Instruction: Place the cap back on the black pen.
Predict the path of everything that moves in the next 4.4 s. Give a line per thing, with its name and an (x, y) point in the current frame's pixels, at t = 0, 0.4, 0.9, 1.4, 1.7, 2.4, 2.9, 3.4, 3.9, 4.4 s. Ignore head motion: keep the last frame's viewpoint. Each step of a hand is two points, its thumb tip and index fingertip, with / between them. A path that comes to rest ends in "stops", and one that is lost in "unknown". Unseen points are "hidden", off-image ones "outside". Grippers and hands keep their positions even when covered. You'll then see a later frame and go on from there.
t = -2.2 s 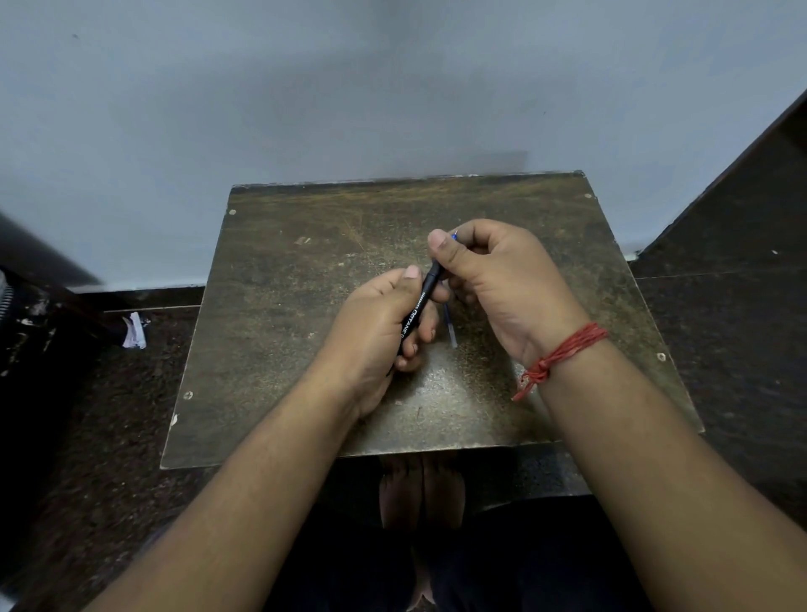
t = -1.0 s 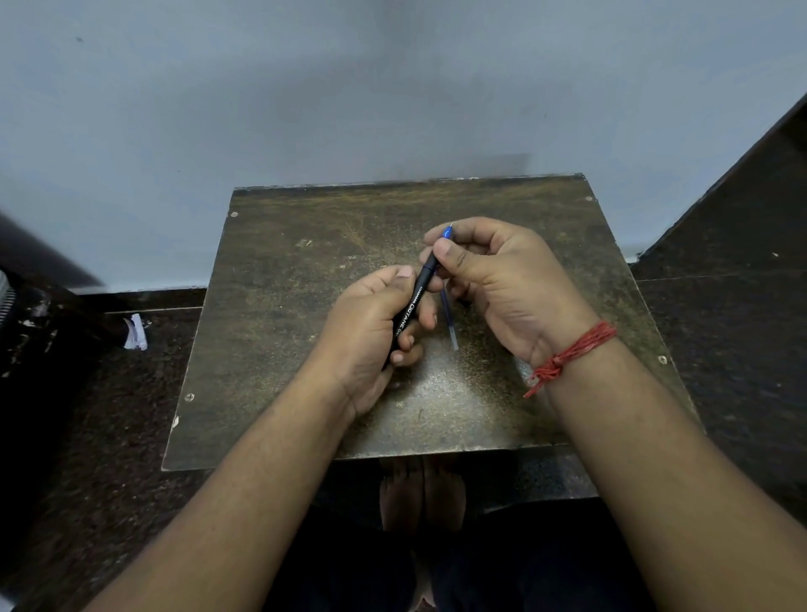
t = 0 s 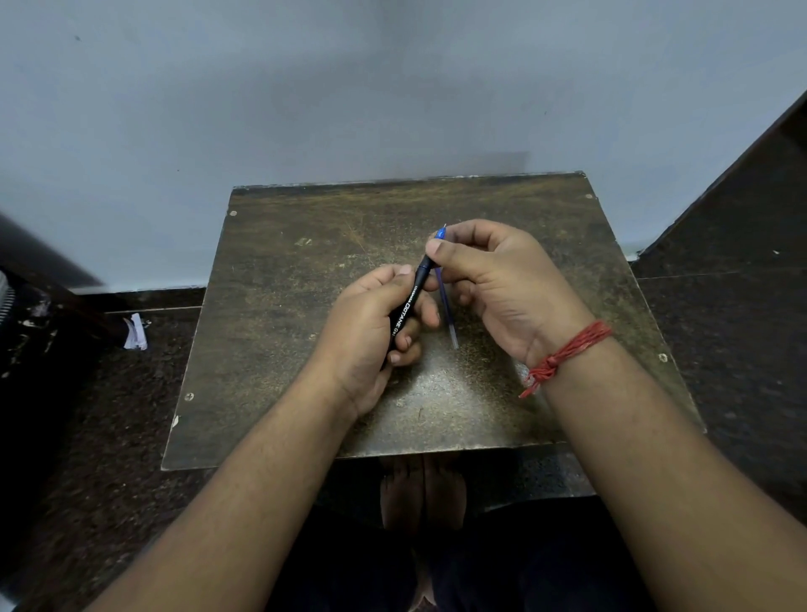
black pen grip with blue tip: (434, 247) (434, 248) (434, 247) (436, 248) (435, 251) (439, 251) (443, 249) (449, 243) (514, 220) (478, 250)
blue ink refill: hidden hidden hidden hidden hidden hidden hidden (431, 274) (438, 250) (437, 249)
right hand: (427, 249)/(433, 243) (426, 242)/(440, 244) (430, 243)/(441, 243) (433, 245)/(444, 245) (444, 261)/(431, 240) (447, 260)/(432, 239) (448, 247)/(442, 233) (457, 243)/(445, 228) (513, 206)/(518, 201) (472, 252)/(484, 250)

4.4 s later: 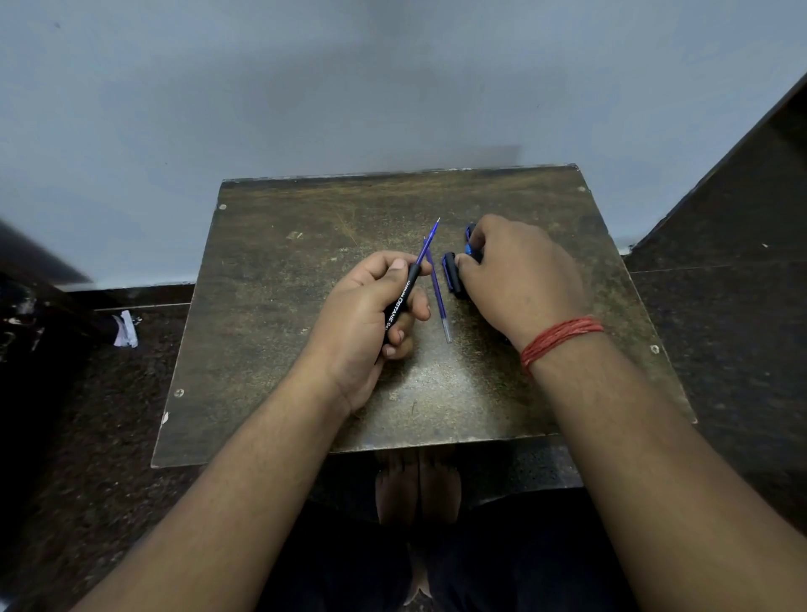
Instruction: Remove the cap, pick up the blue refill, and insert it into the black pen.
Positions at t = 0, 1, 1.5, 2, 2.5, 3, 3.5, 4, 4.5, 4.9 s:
black pen barrel: (398, 307) (398, 309) (404, 313) (397, 311) (394, 311) (390, 309) (375, 304) (372, 303) (381, 305) (390, 306)
black pen grip with blue tip: (470, 242) (471, 266) (471, 280) stops
blue ink refill: (429, 241) (429, 239) (472, 221) (549, 203) (526, 247) (523, 246) (519, 246) (519, 246) hidden hidden
blue ink refill: (438, 291) (438, 291) (438, 291) (438, 291) (438, 291) (438, 291) (438, 291) (421, 283) (414, 254) (424, 225)
left hand: (406, 262)/(428, 270) (406, 263)/(420, 272) (413, 266)/(435, 277) (403, 267)/(429, 274) (403, 269)/(428, 277) (398, 265)/(419, 274) (381, 261)/(402, 264) (381, 263)/(396, 263) (385, 266)/(409, 263) (396, 264)/(424, 260)
right hand: (465, 245)/(477, 242) (412, 246)/(422, 259) (484, 194)/(485, 204) (553, 206)/(541, 209) (531, 238)/(530, 239) (524, 221)/(526, 224) (428, 276)/(449, 277) (439, 282)/(443, 286) (419, 276)/(433, 283) (416, 260)/(426, 263)

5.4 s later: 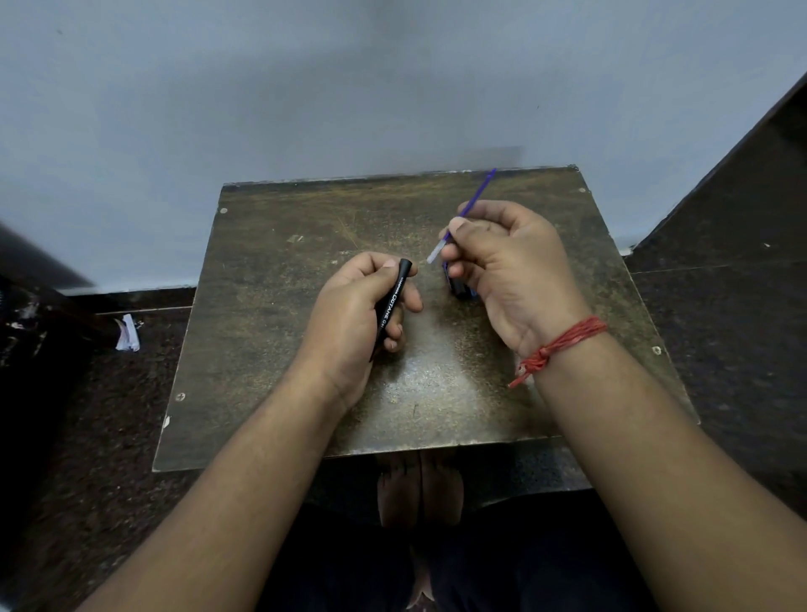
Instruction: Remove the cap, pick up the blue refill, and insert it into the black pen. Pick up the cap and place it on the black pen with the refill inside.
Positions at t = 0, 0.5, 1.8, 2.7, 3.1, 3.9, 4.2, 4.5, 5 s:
black pen barrel: (390, 307) (395, 310) (397, 312) (392, 308) (393, 308) (396, 310) (399, 313) stops
black pen grip with blue tip: (469, 289) (469, 289) (469, 289) (469, 289) (464, 271) (476, 218) (480, 210) (479, 206) (466, 218)
blue ink refill: (463, 215) (450, 208) (427, 245) (423, 237) (423, 238) (428, 242) (433, 245) (441, 249) (438, 256)
left hand: (392, 266)/(413, 272) (402, 269)/(421, 277) (404, 267)/(425, 275) (398, 264)/(421, 273) (398, 264)/(420, 272) (403, 267)/(425, 275) (407, 267)/(427, 278) stops
right hand: (453, 225)/(460, 213) (433, 231)/(458, 201) (437, 229)/(430, 241) (471, 255)/(478, 259) (477, 260)/(480, 271) (468, 224)/(476, 206) (475, 218)/(482, 186) (478, 209)/(478, 188) (465, 226)/(459, 201)

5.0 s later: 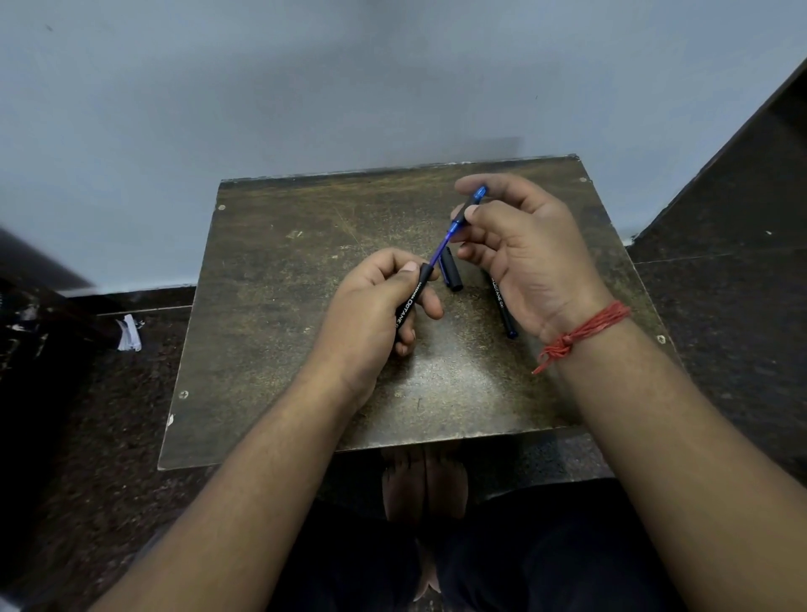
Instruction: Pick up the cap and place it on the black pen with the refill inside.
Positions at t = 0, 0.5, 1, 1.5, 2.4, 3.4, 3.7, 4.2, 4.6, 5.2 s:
black pen grip with blue tip: (469, 208) (433, 238) stops
right hand: (466, 218)/(460, 193) (432, 247)/(423, 228) (415, 240)/(439, 248) (420, 228)/(439, 244) (419, 226)/(435, 244) (424, 221)/(430, 236) (430, 229)/(427, 235) (427, 224)/(439, 237) (430, 225)/(422, 238) (436, 215)/(436, 238)

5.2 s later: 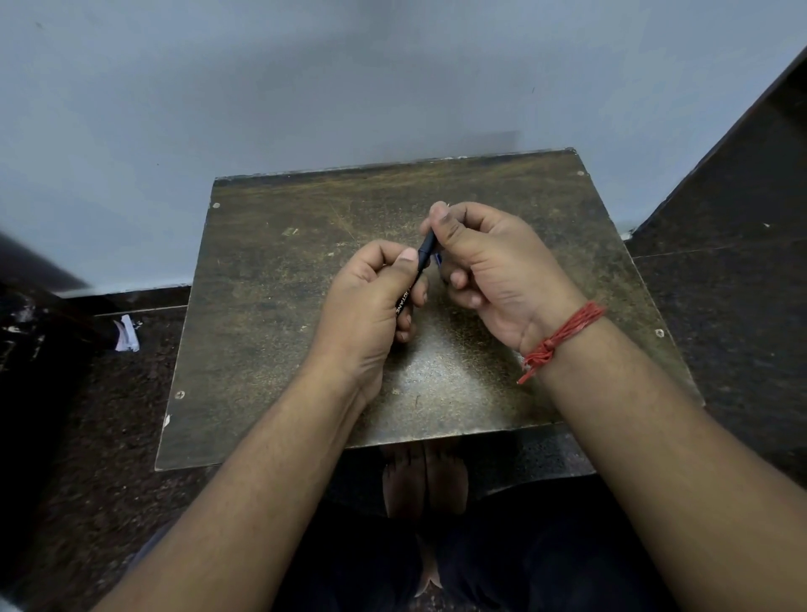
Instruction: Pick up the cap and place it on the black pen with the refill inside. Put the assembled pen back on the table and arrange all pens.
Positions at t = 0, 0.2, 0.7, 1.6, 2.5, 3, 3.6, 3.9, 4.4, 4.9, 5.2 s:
black pen barrel: (405, 299) (403, 301) (402, 296) (388, 291) (400, 290) (392, 281) (404, 276) (435, 265) (448, 249) (462, 281) (452, 259)
black pen grip with blue tip: (431, 238) (429, 241) (427, 232) (407, 229) hidden hidden hidden hidden hidden hidden hidden
black pen cap with blue clip: (439, 259) (439, 259) (439, 259) (452, 222) (428, 219) (410, 216) (402, 208) (431, 199) (445, 236) stops
left hand: (414, 252)/(417, 268) (412, 254)/(416, 268) (405, 253)/(417, 260) (389, 255)/(404, 261) (403, 266)/(414, 269) (394, 256)/(394, 266) (395, 256)/(409, 259) (400, 261)/(416, 254) (405, 268)/(378, 214) (399, 260)/(367, 205) (391, 258)/(354, 207)
right hand: (432, 210)/(432, 233) (432, 220)/(423, 232) (448, 197)/(445, 218) (446, 235)/(442, 188) (426, 217)/(426, 200) (401, 231)/(404, 188) (402, 242)/(410, 229) (428, 228)/(439, 218) (457, 247)/(463, 236) (470, 236)/(496, 220) (457, 274)/(475, 241)

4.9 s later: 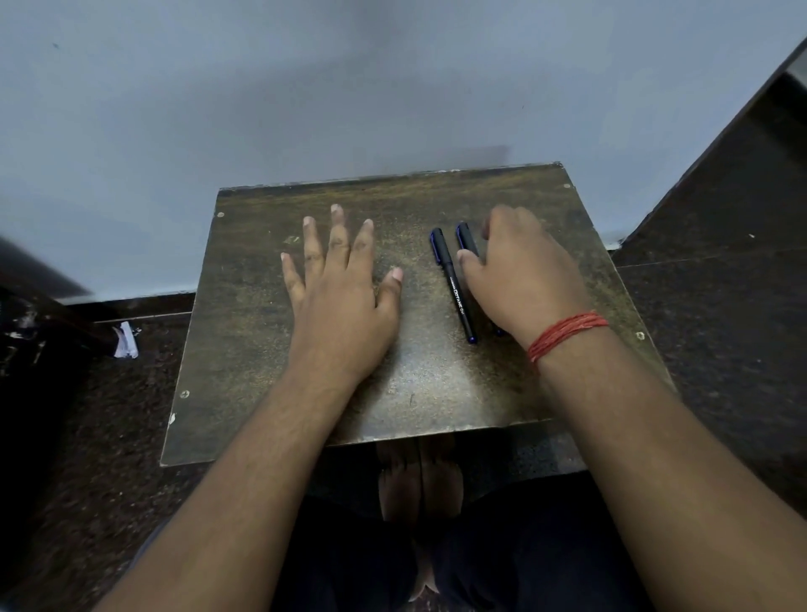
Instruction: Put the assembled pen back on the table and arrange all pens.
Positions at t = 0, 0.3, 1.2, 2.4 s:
black pen barrel: (454, 286) (445, 266) (383, 297) (383, 297)
black pen cap with blue clip: (440, 246) (438, 247) (374, 255) (374, 255)
capped black pen: (467, 240) (458, 248) (397, 294) (397, 294)
left hand: (395, 267)/(364, 215) (386, 265)/(353, 216) (359, 269)/(329, 223) (383, 272)/(354, 224)
right hand: (461, 245)/(486, 229) (450, 280)/(466, 249) (478, 245)/(495, 239) (462, 266)/(461, 251)

